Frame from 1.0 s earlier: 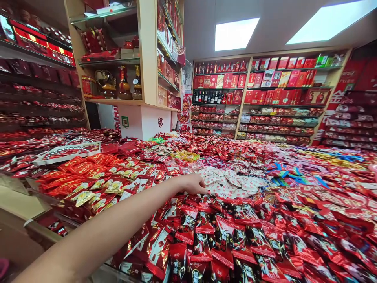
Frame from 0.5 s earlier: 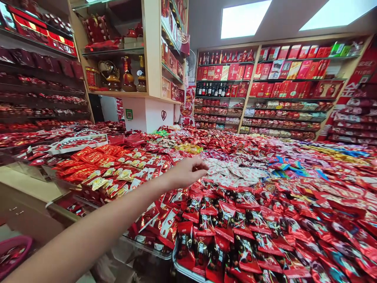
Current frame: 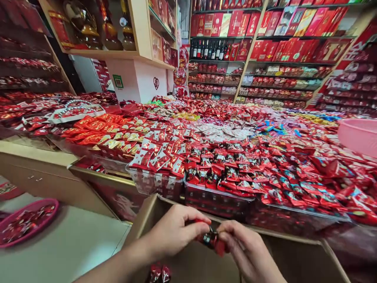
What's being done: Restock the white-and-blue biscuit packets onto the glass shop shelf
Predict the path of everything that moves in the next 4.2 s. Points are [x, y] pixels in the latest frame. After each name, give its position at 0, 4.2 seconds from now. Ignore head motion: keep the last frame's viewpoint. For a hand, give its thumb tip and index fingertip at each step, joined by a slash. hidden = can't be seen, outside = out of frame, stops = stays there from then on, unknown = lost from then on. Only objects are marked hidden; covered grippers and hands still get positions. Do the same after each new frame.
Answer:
left hand: [209, 231]/[213, 232] [209, 234]/[212, 217]

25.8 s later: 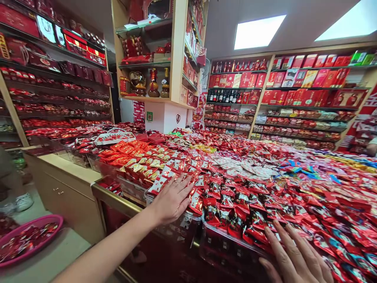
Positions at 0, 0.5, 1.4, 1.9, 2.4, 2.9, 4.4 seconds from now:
red and white snack packet: hidden hidden [195, 157] [204, 159] [202, 164] [201, 175] [204, 160]
left hand: [188, 200]/[195, 184] [187, 172]/[194, 167] [177, 144]/[181, 144] [182, 154]/[188, 154] [179, 176]/[190, 164] [171, 180]/[185, 174] [173, 189]/[186, 174]

